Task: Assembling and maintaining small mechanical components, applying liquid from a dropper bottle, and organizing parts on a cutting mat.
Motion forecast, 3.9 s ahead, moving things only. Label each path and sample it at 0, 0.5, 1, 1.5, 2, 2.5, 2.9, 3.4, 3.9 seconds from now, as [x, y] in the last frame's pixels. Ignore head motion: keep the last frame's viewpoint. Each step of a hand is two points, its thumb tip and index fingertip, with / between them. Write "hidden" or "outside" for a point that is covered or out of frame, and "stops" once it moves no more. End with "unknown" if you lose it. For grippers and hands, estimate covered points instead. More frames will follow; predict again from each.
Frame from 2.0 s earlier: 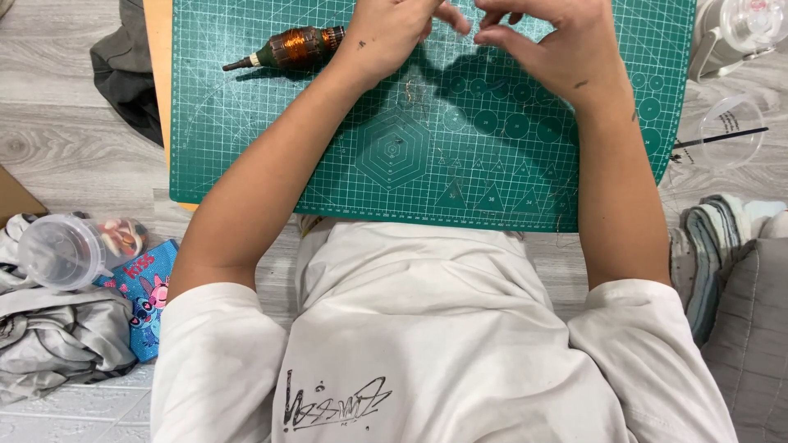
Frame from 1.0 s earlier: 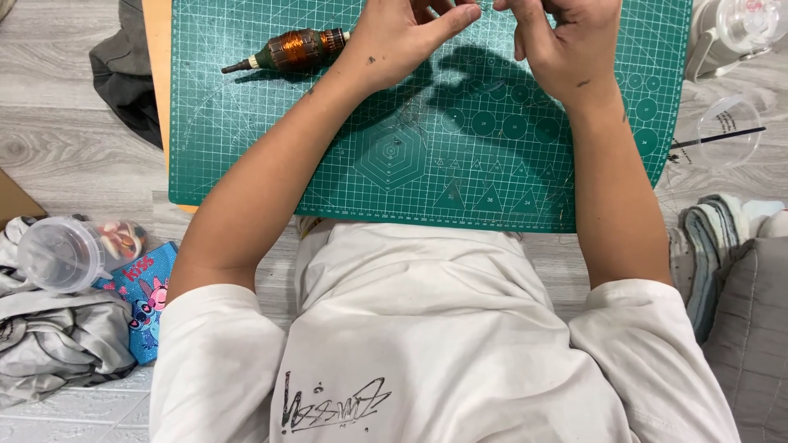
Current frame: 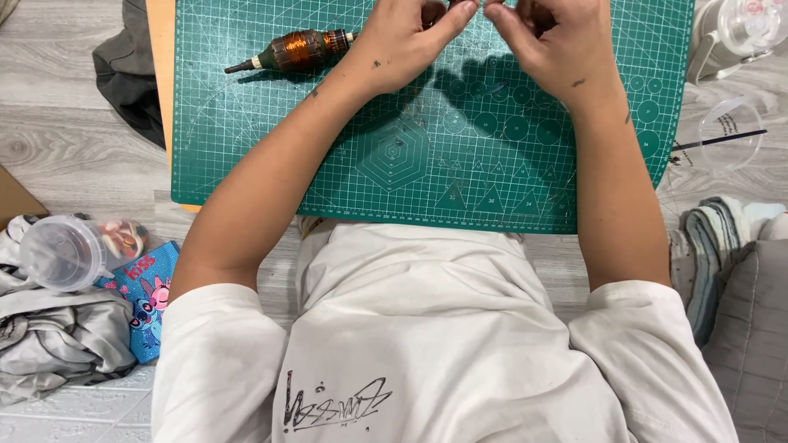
left hand: [471, 14]/[465, 9] [471, 14]/[456, 19] [469, 10]/[464, 14] [473, 17]/[477, 13] [473, 18]/[480, 11] [475, 19]/[483, 7] [475, 14]/[467, 22] [471, 15]/[462, 25] [474, 22]/[477, 27]
right hand: [489, 5]/[509, 20] [490, 6]/[511, 19] outside/[516, 14] [492, 0]/[502, 12] outside/[514, 15] [493, 1]/[511, 20] outside/[501, 15] outside/[495, 2] outside/[531, 19]

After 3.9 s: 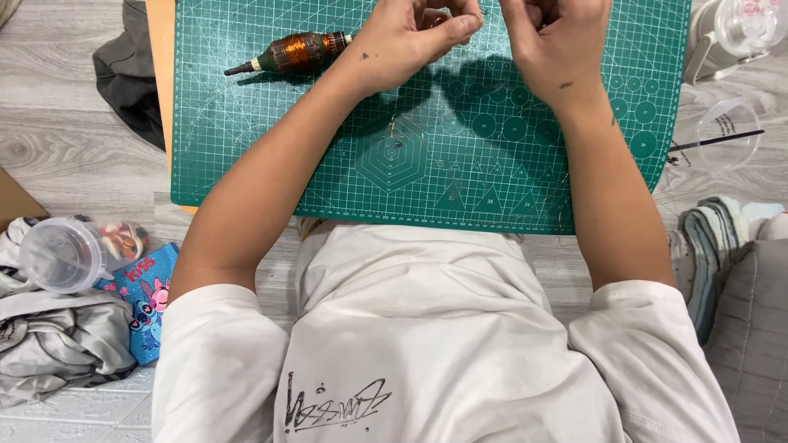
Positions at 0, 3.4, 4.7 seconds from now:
thin copper wire strand: [483, 17] [471, 26] outside
left hand: [473, 23]/[476, 28] [472, 12]/[463, 43] outside
right hand: outside/[529, 20] [760, 188]/[786, 142] outside

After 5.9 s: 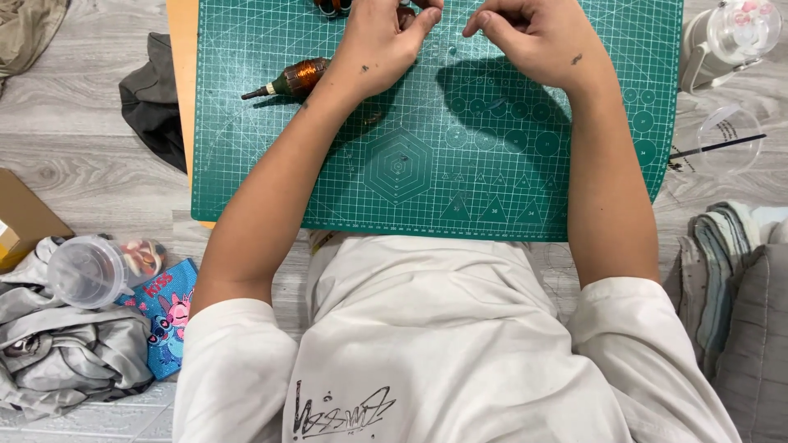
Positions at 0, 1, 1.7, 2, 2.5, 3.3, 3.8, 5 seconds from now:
thin copper wire strand: [453, 15] [453, 23] [451, 22] [447, 34] [449, 27] [454, 34] stops
left hand: [437, 8]/[438, 7] [455, 20]/[451, 11] [447, 22]/[445, 19] [448, 20]/[445, 12] [442, 22]/[440, 17] [449, 24]/[445, 19] [446, 44]/[446, 35] [441, 38]/[436, 36]
right hand: [485, 15]/[471, 36] [461, 27]/[478, 52] [467, 14]/[477, 20] [453, 47]/[460, 45] [458, 26]/[467, 28] [468, 37]/[468, 40] [459, 28]/[465, 30] [464, 25]/[469, 30]

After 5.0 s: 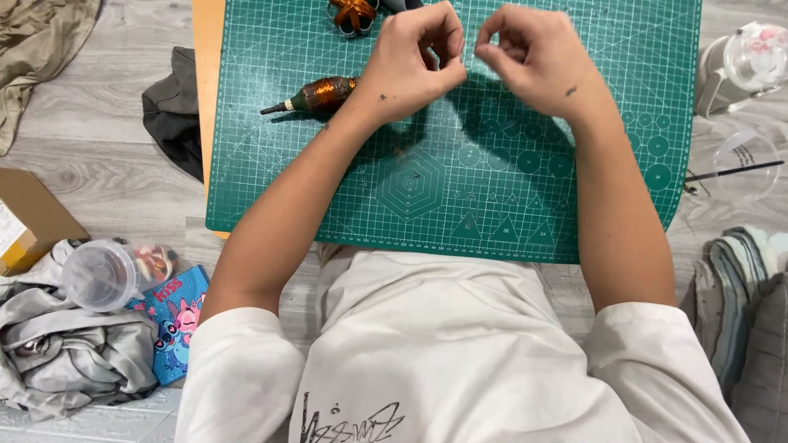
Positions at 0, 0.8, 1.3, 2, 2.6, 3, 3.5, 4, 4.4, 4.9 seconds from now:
thin copper wire strand: [469, 59] [461, 54] [465, 55] [467, 44] [470, 72] [468, 73] [475, 63] [477, 49] [469, 34] [472, 53]
left hand: [458, 62]/[454, 61] [456, 63]/[441, 56] [463, 49]/[459, 41] [460, 49]/[457, 7] [467, 77]/[476, 61] [462, 75]/[476, 44] [470, 67]/[472, 47] [471, 47]/[466, 44] [466, 29]/[456, 30] [473, 58]/[475, 44]
right hand: [481, 49]/[486, 54] [546, 24]/[562, 44] [467, 60]/[481, 54] [508, 12]/[525, 33] outside/[527, 30] outside/[572, 40] unknown

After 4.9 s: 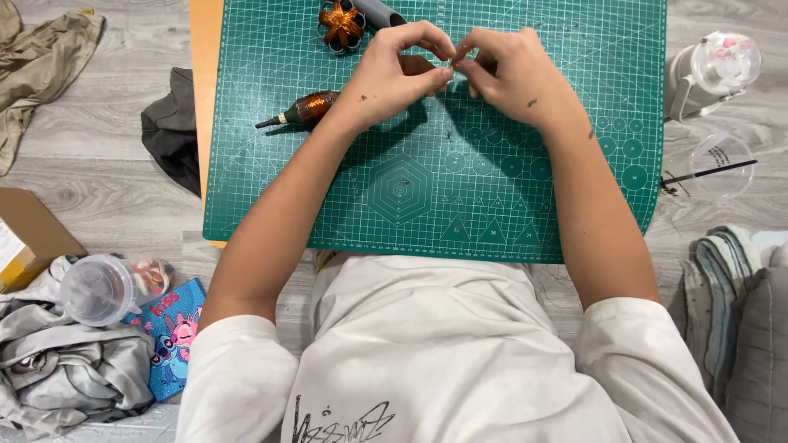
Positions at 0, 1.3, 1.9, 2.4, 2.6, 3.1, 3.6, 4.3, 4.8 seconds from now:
thin copper wire strand: [452, 66] [453, 67] [450, 65] [447, 63] [443, 66] [447, 50] [445, 46] [442, 52] [445, 53]
left hand: [452, 71]/[453, 58] [447, 65]/[444, 67] [428, 43]/[441, 25] [425, 28]/[427, 31] [421, 23]/[425, 23] [442, 39]/[446, 42] [429, 34]/[436, 34] [431, 39]/[440, 38] [441, 48]/[447, 45]
right hand: [458, 63]/[457, 66] [457, 62]/[467, 64] [472, 82]/[475, 84] [469, 89]/[469, 91] [465, 96]/[464, 100] [448, 101]/[445, 81] [454, 52]/[452, 56] [447, 56]/[449, 49] [442, 60]/[436, 61]

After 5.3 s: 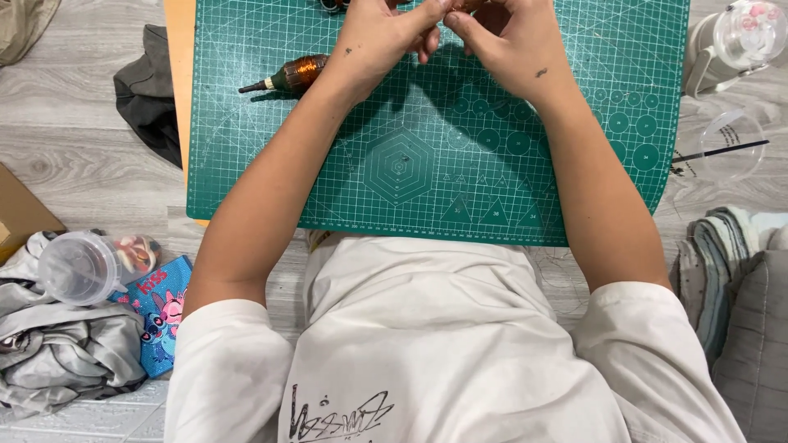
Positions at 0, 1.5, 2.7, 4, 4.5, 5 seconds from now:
left hand: [449, 1]/outside [449, 13]/[455, 9] outside/[413, 30] [371, 52]/[365, 70] [434, 8]/[429, 42] [430, 5]/[437, 30]
right hand: [447, 12]/[450, 14] [448, 18]/[455, 17] outside/[503, 32] outside/[526, 38] unknown

